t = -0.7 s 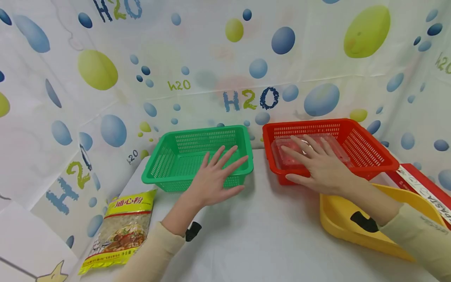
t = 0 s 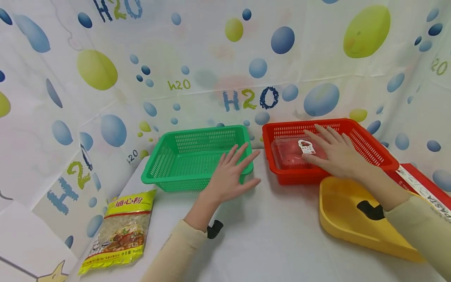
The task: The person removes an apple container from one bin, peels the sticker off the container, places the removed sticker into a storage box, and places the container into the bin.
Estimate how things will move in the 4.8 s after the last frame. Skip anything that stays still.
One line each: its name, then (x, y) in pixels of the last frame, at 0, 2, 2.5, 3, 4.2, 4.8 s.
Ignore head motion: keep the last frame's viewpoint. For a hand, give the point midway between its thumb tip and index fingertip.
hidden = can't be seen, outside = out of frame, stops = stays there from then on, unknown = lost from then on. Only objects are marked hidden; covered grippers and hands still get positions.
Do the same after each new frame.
clear plastic container of red fruit: (304, 151) (304, 151) (306, 155) hidden (309, 152) (312, 144)
white sticker with red fruit picture: (307, 147) (307, 147) (305, 150) hidden (304, 146) (308, 133)
left hand: (254, 165) (274, 172) (274, 173) (275, 167) (274, 174) (274, 174)

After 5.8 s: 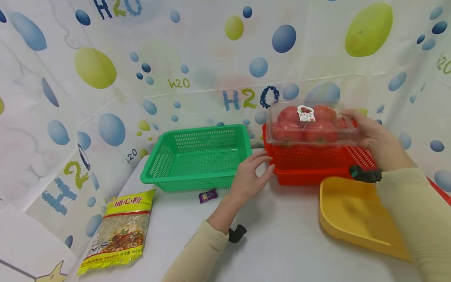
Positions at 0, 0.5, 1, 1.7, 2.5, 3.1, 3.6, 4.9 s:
clear plastic container of red fruit: (311, 125) (296, 131) (277, 143) (257, 166) (252, 208) (250, 214) stops
white sticker with red fruit picture: (306, 114) (292, 119) (273, 131) (253, 154) (248, 194) (249, 200) stops
left hand: (267, 162) (244, 152) (222, 143) (205, 155) (200, 188) (206, 196) (207, 196) (210, 194)
right hand: (332, 112) (319, 117) (303, 125) (285, 146) (280, 187) (277, 196) (276, 195) (249, 186)

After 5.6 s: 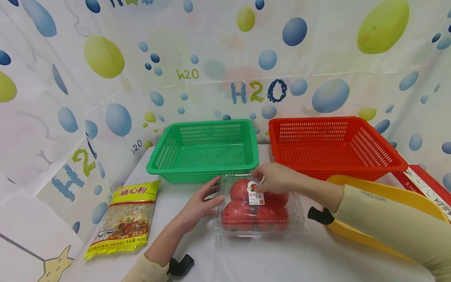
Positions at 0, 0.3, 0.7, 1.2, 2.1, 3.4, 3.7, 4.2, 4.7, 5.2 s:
white sticker with red fruit picture: (256, 193) (256, 193) (256, 193) (256, 192) (261, 187) (329, 182) (337, 188) (343, 199) (341, 205) (342, 203)
right hand: (248, 185) (247, 184) (247, 186) (248, 185) (256, 179) (324, 175) (332, 180) (338, 190) (338, 197) (340, 196)

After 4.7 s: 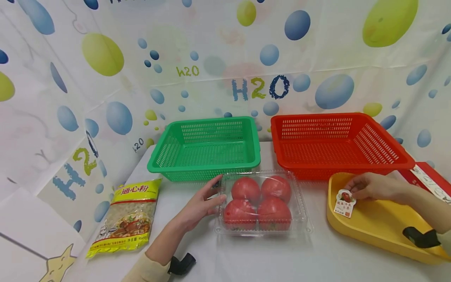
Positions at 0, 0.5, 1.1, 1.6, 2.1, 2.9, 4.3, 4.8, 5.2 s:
left hand: (218, 186) (218, 186) (218, 186) (218, 186) (217, 184) (215, 188) (215, 193) (209, 193) (207, 187)
right hand: (342, 195) (343, 195) (350, 192) (353, 184) (331, 173) (295, 187) (289, 193) (290, 189) (293, 181)

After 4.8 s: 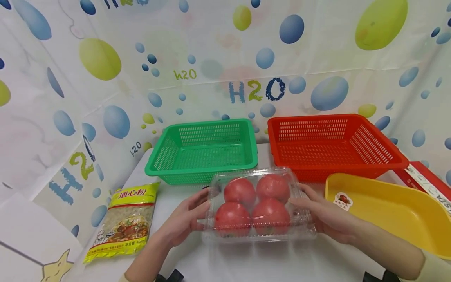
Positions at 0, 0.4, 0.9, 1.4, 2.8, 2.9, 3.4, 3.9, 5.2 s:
clear plastic container of red fruit: (256, 204) (260, 198) (261, 189) (260, 180) (228, 144) (227, 142) (216, 134) (215, 126) (205, 136)
left hand: (206, 195) (205, 189) (198, 183) (186, 179) (167, 170) (167, 170) (162, 170) stops
right hand: (287, 190) (290, 182) (292, 173) (289, 167) (253, 134) (251, 132) (241, 123) (236, 116) (223, 125)

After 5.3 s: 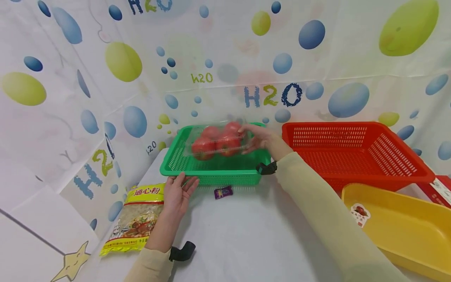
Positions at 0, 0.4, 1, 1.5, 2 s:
clear plastic container of red fruit: (219, 140) (218, 148) (211, 154) stops
right hand: (235, 130) (233, 138) (230, 152) (231, 142) (235, 133)

